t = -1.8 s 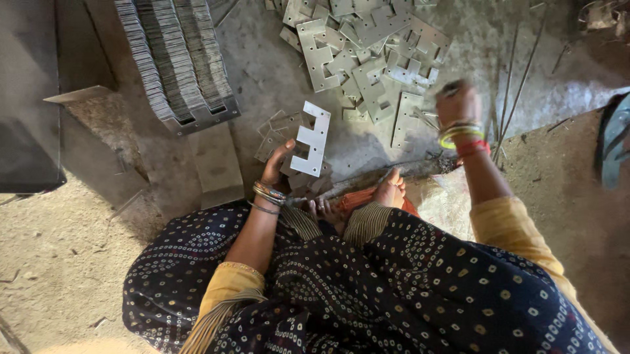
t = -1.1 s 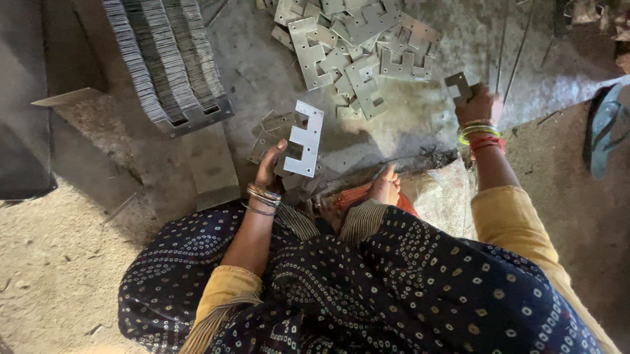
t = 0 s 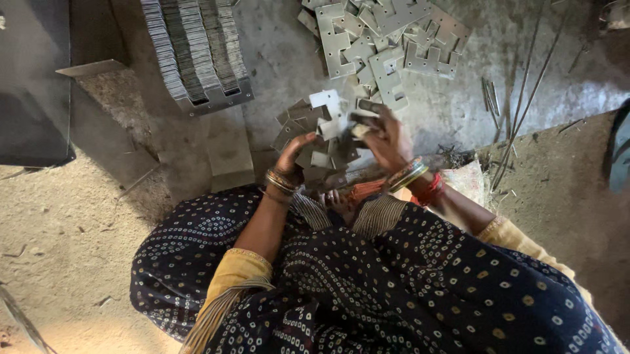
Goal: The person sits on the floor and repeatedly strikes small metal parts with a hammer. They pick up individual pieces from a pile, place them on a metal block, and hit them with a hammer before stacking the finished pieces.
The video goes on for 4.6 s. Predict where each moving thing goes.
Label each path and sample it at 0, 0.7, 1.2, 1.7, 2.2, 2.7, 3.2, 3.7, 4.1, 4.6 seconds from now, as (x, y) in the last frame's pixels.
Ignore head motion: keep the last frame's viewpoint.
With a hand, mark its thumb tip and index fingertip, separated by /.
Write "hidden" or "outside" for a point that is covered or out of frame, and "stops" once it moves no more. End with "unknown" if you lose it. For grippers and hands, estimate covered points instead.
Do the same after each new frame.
first bunch of E-shaped metal plates: (320, 133) (313, 147) (309, 148) (310, 149) (309, 147) (307, 148) (307, 150) (306, 152) (310, 149) (314, 145)
E-shaped metal plate: (389, 78) (313, 140) (311, 141) hidden hidden hidden hidden hidden hidden hidden
left hand: (302, 137)/(316, 134) (295, 136)/(312, 135) (291, 137)/(304, 135) (297, 137)/(314, 137) (287, 136)/(307, 133) (288, 138)/(305, 136) (288, 136)/(305, 134) (288, 138)/(303, 135) (294, 142)/(307, 138) (305, 144)/(315, 136)
right hand: (361, 133)/(360, 104) (364, 115)/(366, 94) (400, 93)/(402, 78) (368, 87)/(378, 58) (377, 93)/(380, 78) (385, 76)/(392, 51) (391, 98)/(402, 82) (389, 85)/(403, 61) (416, 80)/(421, 69) (340, 142)/(337, 115)

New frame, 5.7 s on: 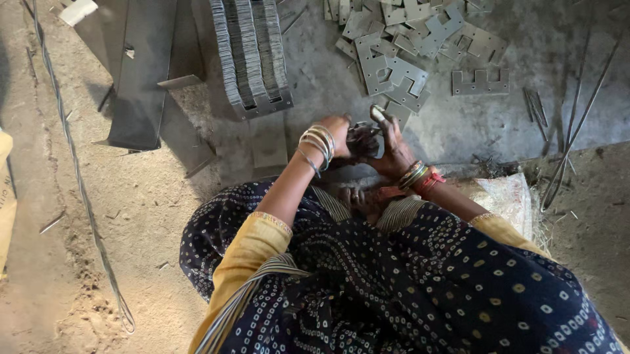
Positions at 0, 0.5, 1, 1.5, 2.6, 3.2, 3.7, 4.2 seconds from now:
first bunch of E-shaped metal plates: (361, 141) (354, 146) (350, 153) (358, 137) (341, 137) (333, 136) (342, 140) (317, 142)
left hand: (346, 156)/(342, 130) (336, 152)/(346, 127) (326, 162)/(331, 133) (336, 149)/(344, 113) (325, 133)/(307, 105) (290, 117)/(305, 99) (326, 167)/(317, 114) (298, 164)/(294, 115)
right hand: (359, 160)/(373, 110) (366, 152)/(361, 128) (366, 156)/(358, 132) (375, 137)/(368, 122) (355, 150)/(356, 111) (349, 153)/(356, 110) (357, 154)/(364, 110) (336, 154)/(339, 122)

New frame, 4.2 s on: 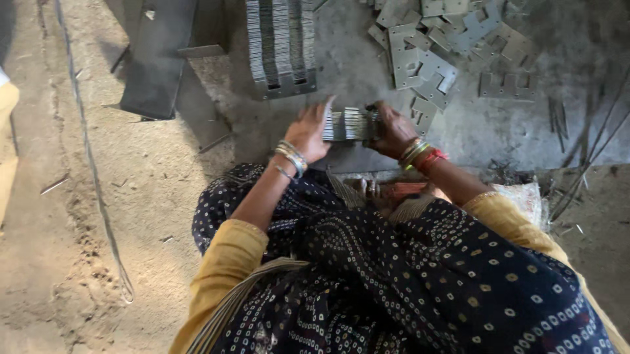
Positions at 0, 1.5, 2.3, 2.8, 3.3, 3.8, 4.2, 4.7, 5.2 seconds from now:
first bunch of E-shaped metal plates: (349, 125) (286, 107) hidden hidden hidden hidden hidden hidden hidden
second bunch of E-shaped metal plates: hidden hidden hidden hidden (345, 137) (343, 126) (348, 127) stops
E-shaped metal plate: hidden hidden (492, 69) (377, 112) hidden hidden hidden hidden hidden
left hand: (325, 146)/(329, 95) (294, 113)/(239, 70) (338, 107)/(325, 87) (343, 81)/(374, 95) (333, 111)/(355, 120) (326, 105)/(360, 113) (332, 109)/(356, 110) stops
right hand: (364, 140)/(371, 108) (440, 101)/(457, 79) (489, 79)/(510, 62) (433, 96)/(441, 71) (399, 34)/outside (405, 96)/(408, 55) (480, 178)/(491, 151) (458, 231)/(462, 214) (506, 232)/(508, 222)

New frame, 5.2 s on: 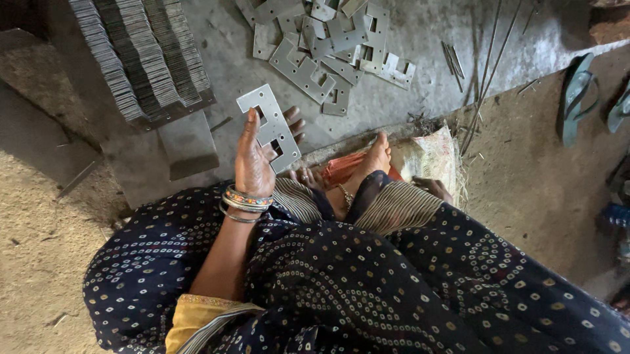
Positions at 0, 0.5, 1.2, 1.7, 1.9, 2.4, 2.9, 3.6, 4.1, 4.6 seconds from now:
second bunch of E-shaped metal plates: (270, 128) (275, 125) (292, 134) (323, 152) (318, 160) (353, 111) (443, 125) (391, 166) stops
E-shaped metal plate: hidden (470, 179) (491, 43) (340, 137) (328, 146) (366, 105) hidden hidden hidden hidden
left hand: (250, 113)/(275, 102) (256, 113)/(276, 100) (294, 124)/(296, 109) (285, 120)/(325, 126) (310, 143)/(324, 127) (346, 127)/(341, 108) (374, 73)/(348, 19) (273, 177)/(262, 168) (282, 168)/(263, 168) (279, 161)/(260, 163)
right hand: (431, 192)/(431, 182) (508, 160)/(503, 157) (548, 80)/(572, 48) (391, 122)/(399, 106) (376, 126)/(370, 101) (369, 146)/(367, 115) (444, 158)/(448, 131) (398, 185)/(395, 166) stops

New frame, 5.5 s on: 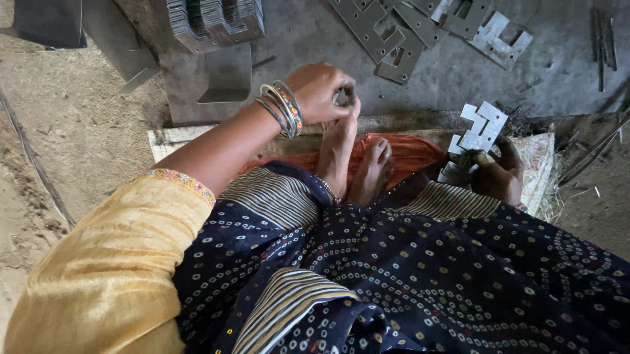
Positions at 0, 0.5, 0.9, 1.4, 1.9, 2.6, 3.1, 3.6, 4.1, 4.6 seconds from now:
second bunch of E-shaped metal plates: (477, 133) (474, 130) (498, 121) (477, 120) (476, 122) (474, 123) (479, 123) (475, 126) (536, 75) outside
left hand: (354, 107)/(340, 103) (358, 103)/(347, 96) (394, 96)/(422, 71) (387, 113)/(428, 117) (375, 91)/(401, 78) (381, 77)/(424, 63) (368, 37)/(408, 12) outside (400, 51)/(396, 47) outside
right hand: (482, 153)/(486, 131) (480, 153)/(482, 131) (485, 149)/(488, 127) (485, 143)/(488, 123) (483, 145)/(488, 125) (480, 146)/(484, 126) (486, 146)/(491, 127) (478, 150)/(480, 130) (546, 99)/(566, 65) outside

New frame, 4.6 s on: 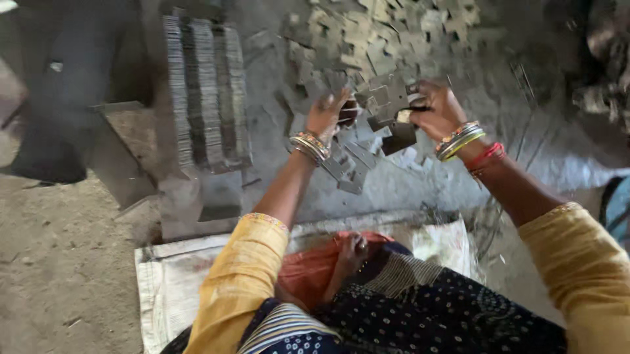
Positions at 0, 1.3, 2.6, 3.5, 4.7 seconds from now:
second bunch of E-shaped metal plates: (385, 103) (324, 122) (315, 150) (317, 147) (323, 146)
left hand: (345, 94)/(346, 97) (317, 100)/(306, 96) (307, 124)/(298, 127) (302, 120)/(305, 126) (330, 143)/(323, 136)
right hand: (407, 118)/(403, 94) (395, 132)/(389, 115) (377, 119)/(378, 108) (381, 114)/(387, 108) (379, 115)/(380, 108)

